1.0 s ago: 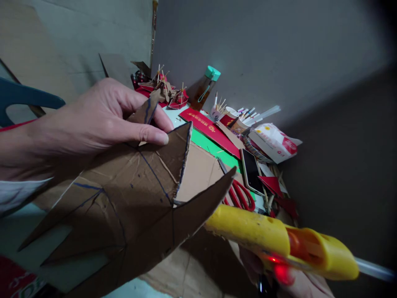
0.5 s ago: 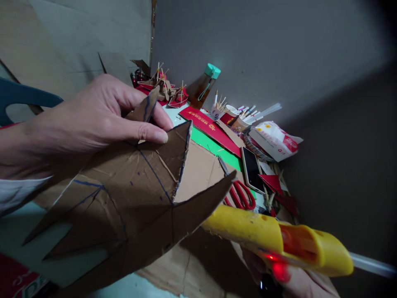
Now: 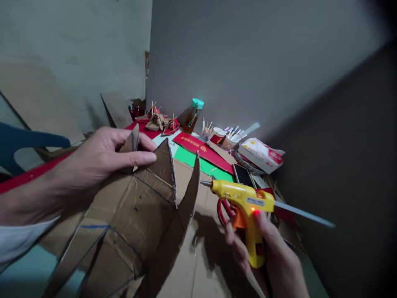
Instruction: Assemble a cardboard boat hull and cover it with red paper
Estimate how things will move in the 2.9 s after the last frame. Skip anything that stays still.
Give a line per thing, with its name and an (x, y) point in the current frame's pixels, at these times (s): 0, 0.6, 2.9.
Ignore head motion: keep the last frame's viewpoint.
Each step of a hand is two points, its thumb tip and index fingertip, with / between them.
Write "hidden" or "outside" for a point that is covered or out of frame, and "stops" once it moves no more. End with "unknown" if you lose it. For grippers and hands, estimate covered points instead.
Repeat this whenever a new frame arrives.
brown and red cardboard boat hull: (133, 222) (135, 230) (151, 246)
yellow hot glue gun: (247, 207) (208, 209) (204, 204)
left hand: (158, 156)/(154, 153) (161, 165)/(156, 166) (158, 199)/(159, 198)
right hand: (252, 207)/(225, 222) (207, 203)/(207, 235) (189, 245)/(179, 237)

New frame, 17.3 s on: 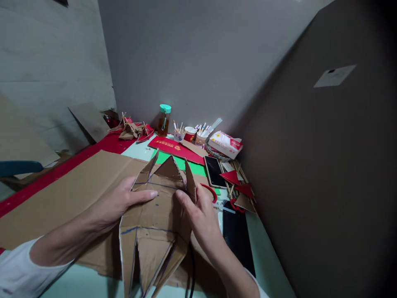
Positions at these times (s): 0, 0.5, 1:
brown and red cardboard boat hull: (156, 215) (153, 219) (149, 222)
left hand: (164, 195)/(164, 177) (159, 188)/(156, 165) (138, 177)/(150, 169)
right hand: (178, 191)/(174, 183) (182, 195)/(181, 193) (183, 193)/(181, 201)

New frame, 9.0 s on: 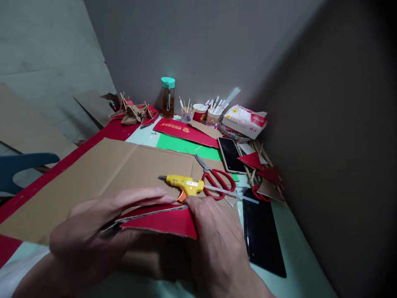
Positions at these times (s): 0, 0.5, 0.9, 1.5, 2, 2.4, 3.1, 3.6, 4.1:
brown and red cardboard boat hull: (160, 238) (162, 240) (167, 243) (159, 255) (164, 257) (159, 267) (165, 256) (164, 252) (156, 248)
right hand: (195, 223)/(180, 205) (191, 222)/(178, 197) (194, 219)/(182, 199) (186, 210)/(176, 204) (182, 213)/(173, 215) (183, 218)/(169, 219) (182, 208)/(171, 211) (186, 224)/(169, 208) (187, 222)/(169, 201)

